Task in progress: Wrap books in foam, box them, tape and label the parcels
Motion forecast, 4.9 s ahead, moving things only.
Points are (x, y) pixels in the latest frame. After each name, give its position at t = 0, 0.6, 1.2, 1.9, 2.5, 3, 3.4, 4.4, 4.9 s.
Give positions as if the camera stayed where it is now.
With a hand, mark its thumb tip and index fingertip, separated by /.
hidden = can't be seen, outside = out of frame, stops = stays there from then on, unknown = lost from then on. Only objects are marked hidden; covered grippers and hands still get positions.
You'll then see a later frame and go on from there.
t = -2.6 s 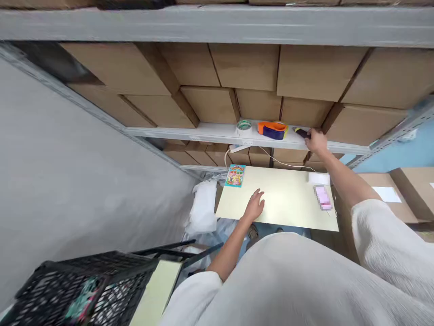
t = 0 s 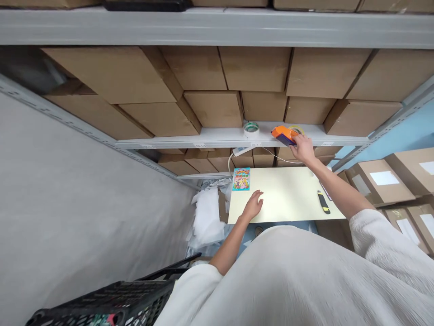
orange and blue tape dispenser: (286, 135) (311, 195) stops
white foam sheet: hidden hidden hidden hidden hidden hidden (187, 214) (203, 212) (194, 214)
left hand: (261, 200)/(264, 194) (274, 206)/(278, 201) (275, 211)/(277, 205) (260, 221)/(261, 212) (218, 256)/(218, 245) (202, 250)/(201, 241) (203, 228)/(201, 223) (210, 218)/(208, 215) (209, 215)/(207, 211)
right hand: (289, 146)/(290, 141) (309, 201)/(310, 201) (307, 203)/(309, 202) (285, 195)/(285, 193) (237, 216)/(236, 213) (213, 208)/(213, 206) (211, 196)/(212, 196) (216, 193)/(217, 192) (208, 198)/(207, 199)

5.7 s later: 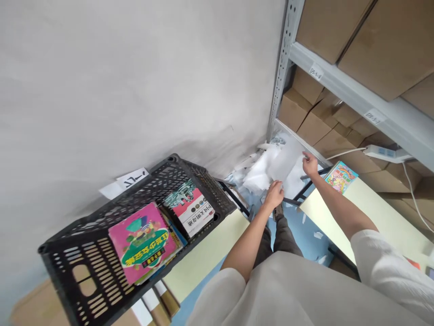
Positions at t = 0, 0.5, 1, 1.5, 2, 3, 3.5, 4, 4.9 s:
small colorful blue book: (340, 177) (340, 177) (340, 177) (340, 177) (340, 177) (340, 177) (338, 176) (340, 190) (346, 218)
white foam sheet: (285, 161) (315, 168) (342, 200) (346, 210) (335, 204) (326, 203) (325, 203) (325, 204) (331, 209)
left hand: (282, 190)/(284, 183) (305, 198)/(310, 190) (334, 219)/(338, 212) (334, 225)/(336, 217) (319, 208)/(321, 205) (320, 204)/(329, 194) (318, 204)/(329, 194) (317, 203)/(328, 194) (317, 202)/(325, 194)
right hand: (304, 159)/(301, 153) (343, 185)/(342, 177) (368, 235)/(365, 225) (366, 247)/(361, 241) (346, 230)/(343, 223) (343, 197)/(341, 194) (335, 184)/(335, 182) unknown

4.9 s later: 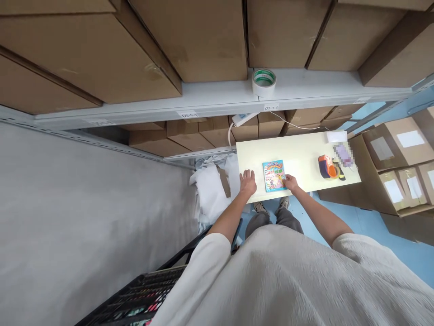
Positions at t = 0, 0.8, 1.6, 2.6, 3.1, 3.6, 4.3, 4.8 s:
small colorful blue book: (274, 176) (273, 176) (273, 176) (273, 175) (291, 171) (278, 172) stops
white foam sheet: (264, 177) (269, 177) (270, 176) (271, 175) (290, 171) (278, 172) stops
left hand: (254, 183)/(254, 171) (269, 197)/(271, 182) (267, 196)/(269, 183) (270, 189)/(272, 182) (292, 179)/(292, 176) (278, 175)/(278, 178) (269, 181)/(266, 175) (275, 185)/(274, 177)
right hand: (281, 180)/(282, 179) (295, 180)/(297, 175) (277, 183)/(275, 177) (281, 180)/(282, 180) (294, 174)/(299, 176) (282, 169)/(280, 176) (273, 175)/(273, 177) (287, 177)/(286, 175)

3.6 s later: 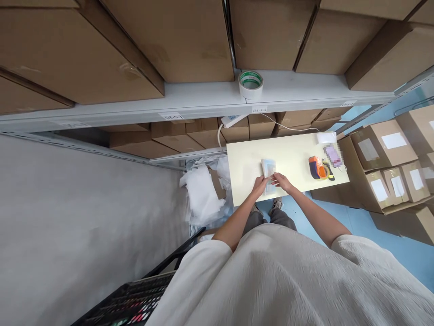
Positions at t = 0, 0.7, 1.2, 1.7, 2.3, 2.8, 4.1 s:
black and yellow utility knife: (328, 170) (328, 170) (328, 170) (328, 170) (326, 169) (324, 168) (276, 175)
small colorful blue book: (269, 174) (268, 173) (271, 172) (280, 168) stops
white foam sheet: (269, 174) (266, 173) (269, 172) (277, 168) (277, 168) (279, 169) (272, 171)
left hand: (269, 178)/(270, 180) (260, 184)/(258, 176) (266, 187)/(266, 179) (278, 185)/(278, 178) (288, 188)/(285, 180) (288, 189)/(285, 182) (249, 193)/(250, 185)
right hand: (273, 171)/(271, 178) (264, 177)/(264, 179) (279, 179)/(278, 177) (298, 174)/(295, 172) (331, 177)/(328, 173) (325, 176)/(326, 172) (276, 176)/(281, 182)

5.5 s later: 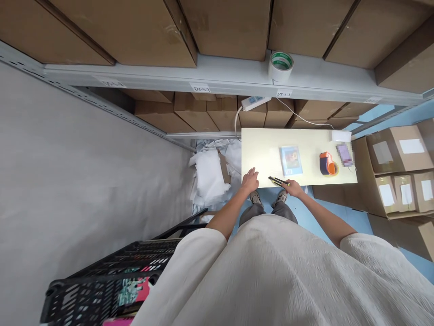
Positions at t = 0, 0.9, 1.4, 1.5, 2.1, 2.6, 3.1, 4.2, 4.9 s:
black and yellow utility knife: (279, 183) (301, 164) (352, 109) (352, 99) (350, 79) (359, 81) stops
small colorful blue book: (291, 160) (291, 160) (291, 160) (291, 160) (291, 160) (291, 160) (289, 159) (271, 162) (266, 159)
white foam sheet: (281, 163) (283, 162) (288, 160) (288, 160) (288, 160) (288, 159) (289, 159) (271, 162) (266, 158)
left hand: (256, 181)/(258, 173) (259, 177)/(260, 171) (279, 168)/(281, 162) (282, 167)/(283, 160) (288, 167)/(287, 161) (287, 170)/(286, 164) (286, 170)/(285, 164) (262, 167)/(262, 162) (258, 169)/(258, 163)
right hand: (281, 184)/(284, 187) (302, 165)/(301, 168) (352, 118)/(347, 113) (354, 109)/(352, 103) (353, 87)/(351, 83) (313, 141)/(308, 139) (297, 163)/(296, 161) (281, 166)/(280, 164) (275, 164)/(276, 162)

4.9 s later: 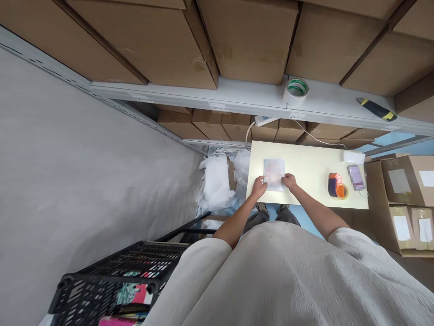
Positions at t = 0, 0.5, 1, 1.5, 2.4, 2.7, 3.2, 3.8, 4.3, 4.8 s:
small colorful blue book: (274, 174) (261, 156) (262, 157) (268, 161) stops
white foam sheet: (274, 174) (261, 156) (262, 157) (268, 161) stops
left hand: (265, 183)/(265, 177) (259, 177)/(258, 169) (258, 178)/(257, 171) (261, 184)/(260, 176) (257, 259)/(251, 245) (237, 311)/(228, 298) outside outside outside outside
right hand: (282, 180)/(283, 178) (270, 163)/(270, 162) unknown

